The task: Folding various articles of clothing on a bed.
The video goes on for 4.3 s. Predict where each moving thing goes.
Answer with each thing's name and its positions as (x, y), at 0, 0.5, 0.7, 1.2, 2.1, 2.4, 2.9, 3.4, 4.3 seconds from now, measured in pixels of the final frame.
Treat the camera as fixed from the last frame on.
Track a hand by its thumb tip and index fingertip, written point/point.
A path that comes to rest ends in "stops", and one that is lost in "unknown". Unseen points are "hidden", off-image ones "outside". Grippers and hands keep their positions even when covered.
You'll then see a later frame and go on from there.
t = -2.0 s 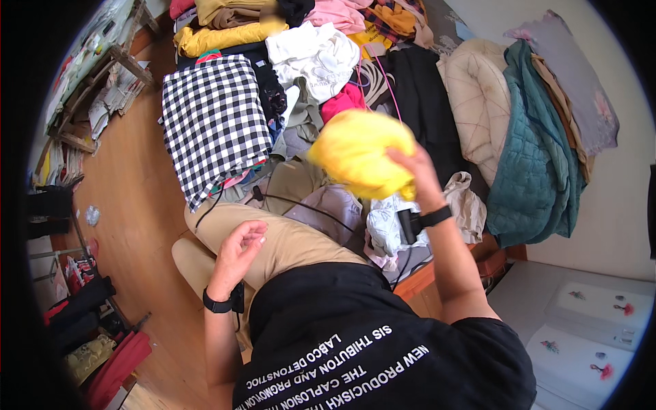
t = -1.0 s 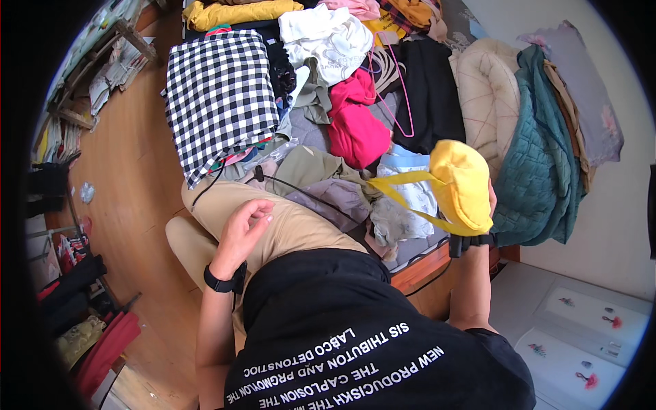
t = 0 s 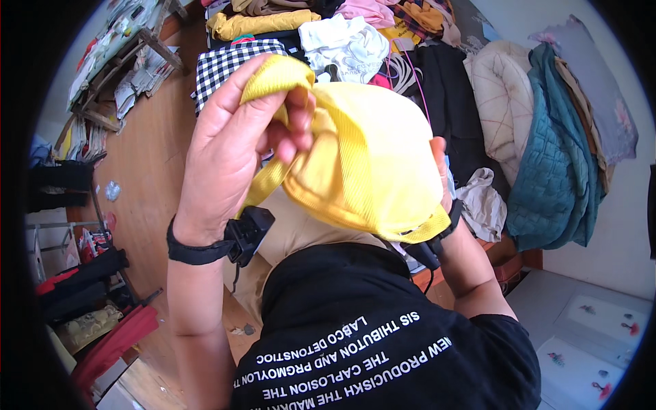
yellow bra: (367, 159) (570, 166) (582, 200) (505, 215) stops
olive green bra: (328, 157) (328, 157) (328, 157) (328, 157) (424, 100) (340, 150) (326, 159) (320, 195) (472, 173)
left hand: (265, 85)/(303, 74) (398, 146)/(414, 108) (327, 135)/(345, 125) (296, 170)/(307, 167) (234, 203)/(244, 196) (282, 210)/(247, 161) (278, 200)/(283, 189) (274, 178)/(286, 172) (307, 179)/(308, 175)
right hand: (436, 136)/(380, 129) (564, 180)/(558, 165) (584, 222)/(584, 209) (490, 176)/(494, 162) (455, 104)/(455, 82) (394, 126)/(369, 87) (326, 86)/(277, 120) (320, 172)/(311, 152) (490, 179)/(481, 165)

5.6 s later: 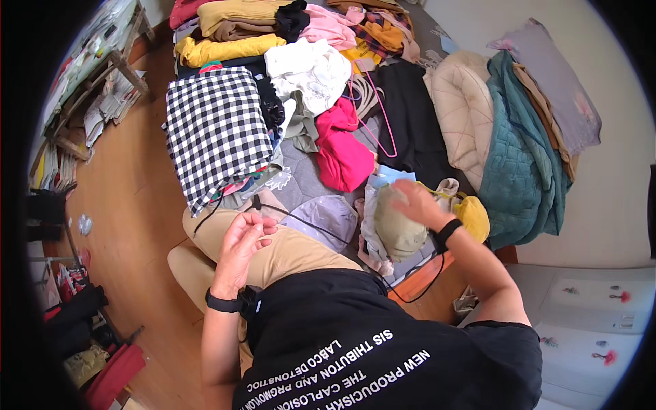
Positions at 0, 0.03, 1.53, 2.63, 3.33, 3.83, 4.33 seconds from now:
hot pink pants: (342, 147) (342, 147) (121, 299) (103, 302) (89, 249) (95, 262) (99, 248)
left hand: (260, 223)/(262, 222) (257, 224)/(260, 223) (117, 370)/(109, 344) (72, 310)/(76, 286) (61, 254)/(61, 241) unknown
right hand: (391, 204)/(392, 183) (393, 192)/(393, 175) (116, 238)/(110, 213) (88, 279)/(82, 283) (44, 209)/(41, 216) (74, 196)/(76, 191) (83, 155)/(88, 155)

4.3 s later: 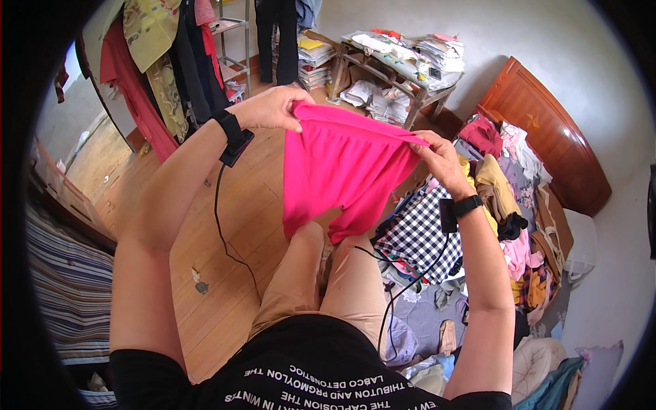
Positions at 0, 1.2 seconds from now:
hot pink pants: (343, 167) (357, 175)
left hand: (307, 123)/(317, 111) (373, 123)/(385, 123)
right hand: (413, 144)/(410, 146) (390, 115)/(390, 110)

